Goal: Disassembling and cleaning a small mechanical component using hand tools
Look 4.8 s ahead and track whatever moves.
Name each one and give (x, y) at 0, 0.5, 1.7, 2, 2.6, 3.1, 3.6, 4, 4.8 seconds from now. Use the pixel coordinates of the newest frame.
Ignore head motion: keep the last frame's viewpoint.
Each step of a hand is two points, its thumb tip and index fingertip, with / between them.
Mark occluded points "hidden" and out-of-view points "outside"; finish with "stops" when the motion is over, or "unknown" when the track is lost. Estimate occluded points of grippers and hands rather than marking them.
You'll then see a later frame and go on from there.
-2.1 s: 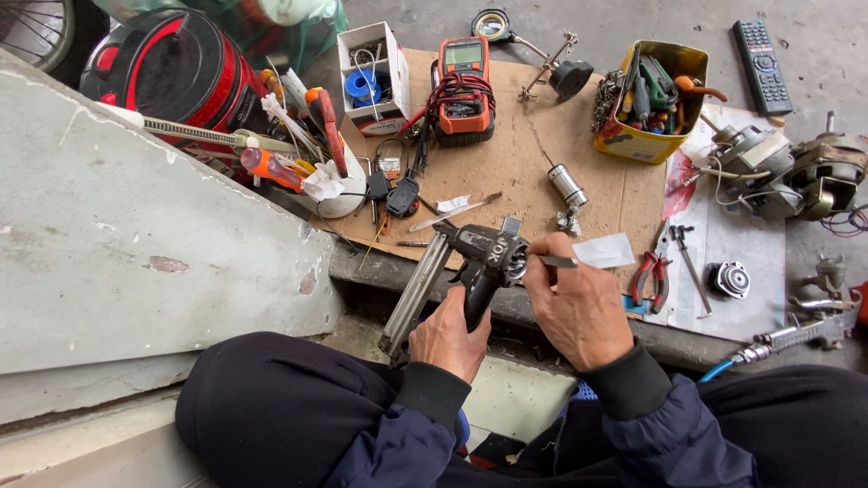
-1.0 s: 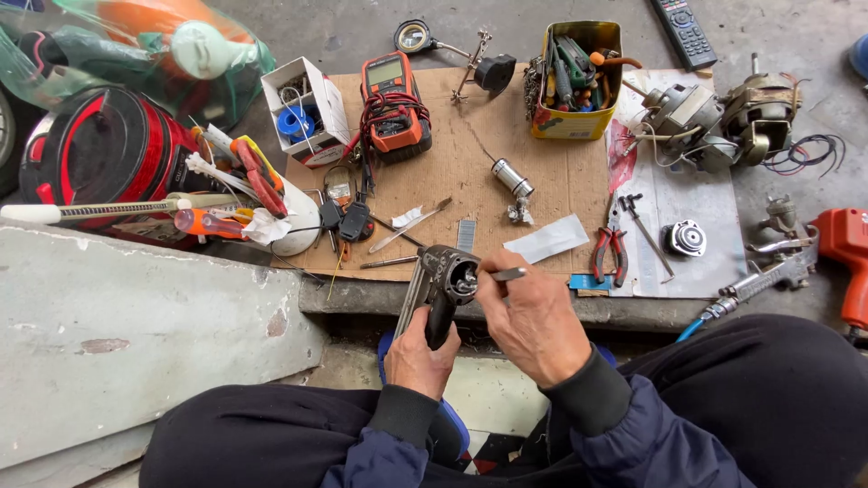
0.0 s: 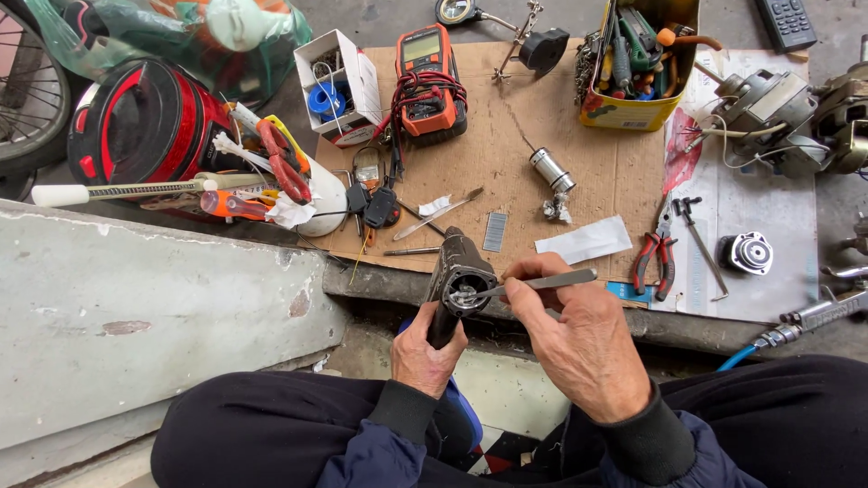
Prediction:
long metal tweezers: (540, 283) (528, 295) (551, 317) (527, 307) (522, 302) (536, 295) (519, 294) (512, 285) (570, 285)
dirty crumpled tissue wad: (465, 296) (453, 301) (465, 292) (458, 287) (465, 289) (470, 290) (456, 274) (452, 267) (480, 264)
left hand: (458, 325)/(446, 313) (460, 328)/(449, 319) (456, 323)/(442, 315) (458, 320)/(443, 309) (465, 322)/(450, 310) (473, 330)/(462, 320) (480, 330)/(480, 324) (478, 324)/(468, 327) (467, 307)/(458, 308)
right hand: (514, 287)/(512, 293) (501, 295)/(488, 303) (522, 305)/(510, 296) (502, 304)/(492, 297) (494, 304)/(486, 290) (514, 289)/(504, 294) (499, 287)/(490, 281) (490, 274)/(484, 269) (555, 274)/(553, 267)

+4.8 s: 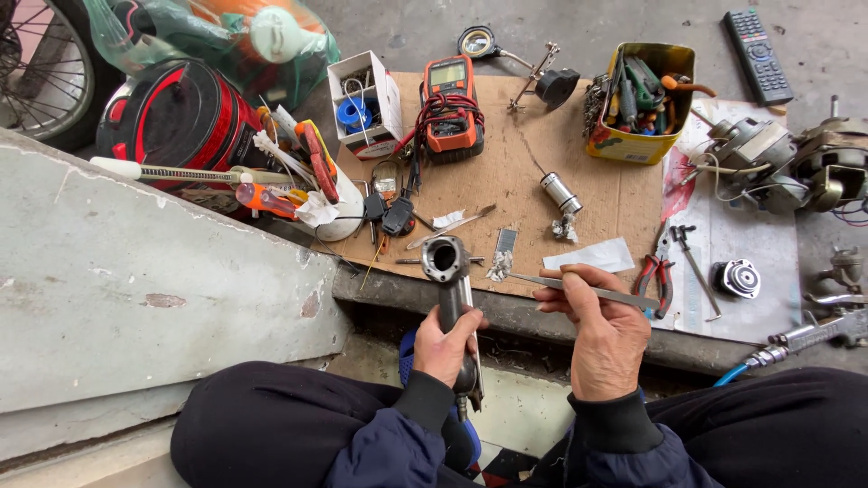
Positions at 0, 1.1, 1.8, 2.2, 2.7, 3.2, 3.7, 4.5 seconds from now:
black pneumatic nail gun: (450, 294) (442, 276) (445, 274) (451, 280) (454, 287) (448, 290) (451, 288) (489, 224)
long metal tweezers: (583, 289) (554, 290) (674, 226) (566, 308) (554, 315) (549, 317) (558, 313) (653, 297)
dirty crumpled tissue wad: (499, 267) (480, 283) (486, 278) (489, 286) (489, 296) (483, 303) (485, 307) (564, 273)
left hand: (477, 313)/(468, 314) (476, 291)/(465, 290) (483, 291)/(469, 284) (491, 298)/(473, 290) (486, 311)/(474, 299) (477, 315)/(469, 301) (481, 316)/(473, 302) (517, 265)/(494, 254)
right hand: (570, 278)/(567, 272) (552, 279)/(551, 281) (680, 210)/(672, 213) (545, 312)/(547, 307) (529, 320)/(529, 316) (523, 317)/(524, 306) (532, 309)/(532, 308) (632, 287)/(637, 286)

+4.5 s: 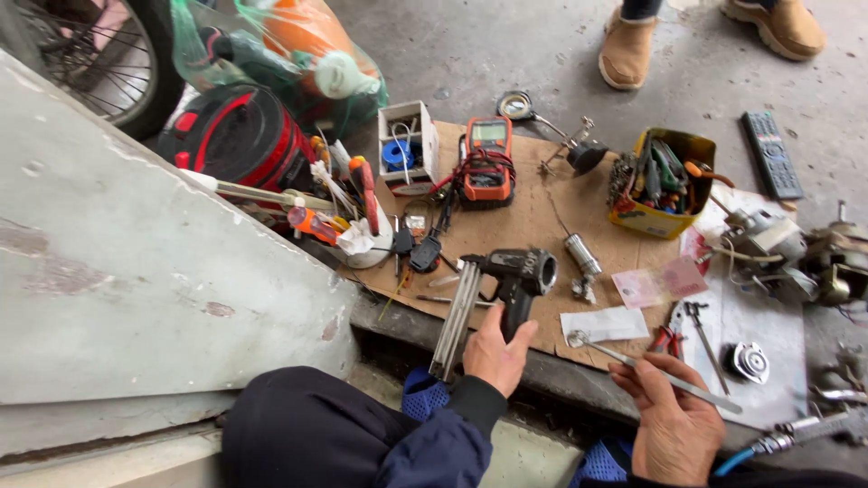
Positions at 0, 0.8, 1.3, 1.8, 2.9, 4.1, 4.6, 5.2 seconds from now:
black pneumatic nail gun: (509, 281) (515, 271) (515, 275) (515, 275) (515, 275) (517, 271) (535, 271) (498, 343)
long metal tweezers: (662, 375) (586, 294) (586, 289) (584, 291) (599, 293) (671, 299) (722, 309) (666, 317)
dirty crumpled tissue wad: (578, 339) (516, 275) (518, 270) (518, 274) (531, 271) (579, 268) (621, 261) (577, 280)
white box with blue spool and screws: (407, 142) (407, 142) (405, 129) (405, 130) (467, 215) (463, 234) stops
left hand: (532, 324)/(509, 310) (533, 308)/(513, 298) (427, 140)/(374, 124) (426, 151)/(376, 119) (485, 245)/(446, 199) (534, 316)/(512, 307) (557, 304)/(546, 306) (522, 362)/(524, 378)
right hand: (642, 362)/(647, 362) (570, 283)/(573, 283) (569, 282)/(574, 280) (566, 284)/(568, 283) (584, 281)/(586, 283) (645, 286)/(651, 287) (695, 295)/(706, 290) (646, 303)/(655, 301)

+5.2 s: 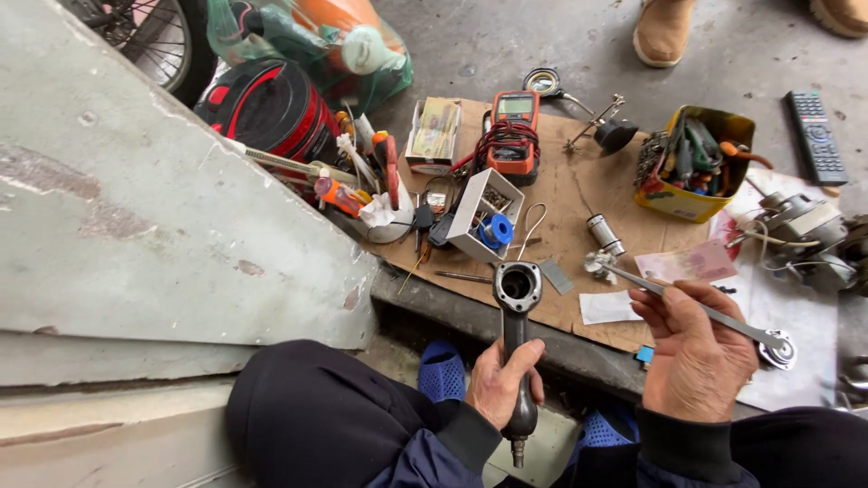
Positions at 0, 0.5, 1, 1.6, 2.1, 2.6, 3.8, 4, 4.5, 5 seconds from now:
black pneumatic nail gun: (515, 325) (467, 328) (466, 329) (475, 327) (475, 328) (476, 329) (481, 340) stops
long metal tweezers: (692, 306) (598, 318) (590, 338) (563, 344) (549, 342) (550, 336) (530, 321) (539, 318) stops
dirty crumpled tissue wad: (599, 266) (515, 279) (510, 298) (495, 311) (492, 311) (489, 311) hidden hidden (493, 308) (491, 311)
left hand: (539, 346)/(541, 362) (500, 344)/(498, 359) (498, 352)/(486, 367) (503, 356)/(493, 358) (504, 356)/(496, 360) (506, 357)/(500, 356) (509, 360)/(508, 362) stops
right hand: (671, 291)/(681, 289) (571, 301)/(574, 300) (562, 320)/(567, 318) (534, 329)/(535, 324) (524, 333)/(523, 327) (524, 328)/(525, 326) (508, 316)/(506, 310) (518, 311)/(515, 306) (520, 321)/(516, 316) (518, 314)/(512, 309)

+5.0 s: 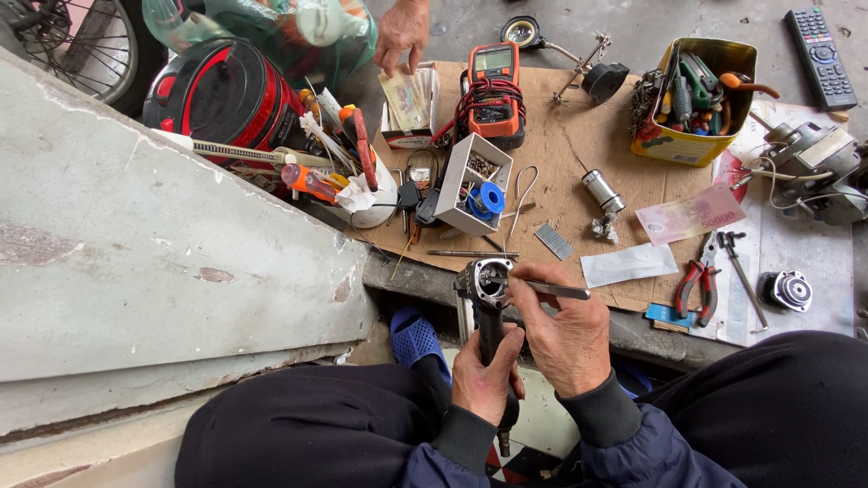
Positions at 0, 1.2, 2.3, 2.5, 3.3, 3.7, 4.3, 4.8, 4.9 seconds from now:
black pneumatic nail gun: (487, 313) (490, 315) (490, 313) (490, 311) (487, 312) (493, 313) (489, 320) (480, 331) (480, 331)
long metal tweezers: (541, 287) (542, 285) (542, 303) (543, 300) (541, 327) (529, 317) (602, 302) (625, 293) (622, 293)
dirty crumpled tissue wad: (490, 283) hidden hidden hidden (499, 281) (505, 280) (513, 277) (535, 269) (532, 272)
left hand: (520, 332)/(518, 332) (526, 334)/(523, 339) (524, 334)/(521, 340) (523, 334)/(518, 337) (519, 330)/(515, 348) (525, 338)/(520, 358) (520, 335)/(522, 336) stops
right hand: (519, 283)/(512, 279) (511, 283)/(509, 280) (518, 292)/(515, 287) (522, 290)/(519, 283) (522, 306)/(514, 303) (511, 304)/(504, 294) (569, 291)/(571, 285) (608, 282)/(614, 275) (602, 282)/(608, 276)

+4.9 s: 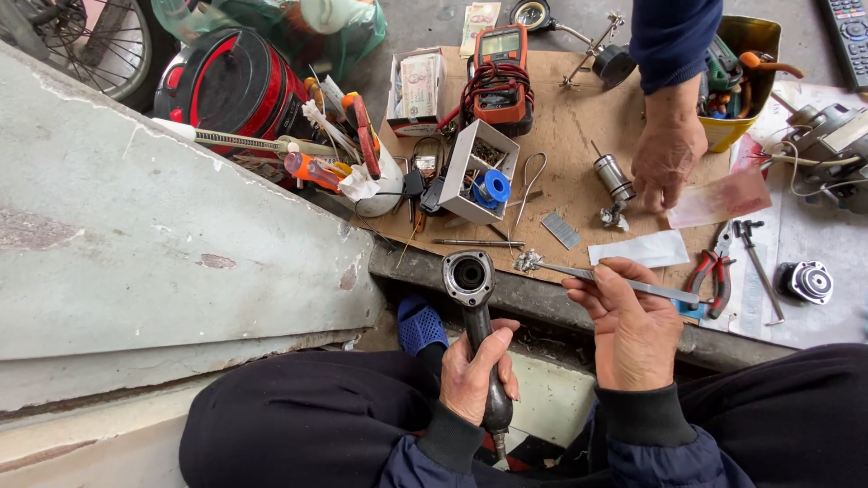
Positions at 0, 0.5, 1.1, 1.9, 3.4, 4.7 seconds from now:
black pneumatic nail gun: (476, 319) (479, 318) (471, 322) (414, 344) (407, 388) (430, 369)
long metal tweezers: (620, 282) (627, 283) (638, 294) (580, 288) (570, 306) (588, 299)
dirty crumpled tissue wad: (529, 260) (527, 263) (532, 267) (479, 280) (467, 303) (477, 294)
left hand: (506, 333)/(520, 329) (508, 335)/(518, 330) (501, 334)/(500, 327) (446, 346)/(451, 335) (440, 389)/(450, 370) (454, 381)/(472, 356)
right hand: (599, 271)/(606, 265) (604, 272)/(611, 266) (610, 279)/(616, 278) (550, 276)/(554, 273) (539, 296)/(544, 293) (558, 289)/(561, 288)

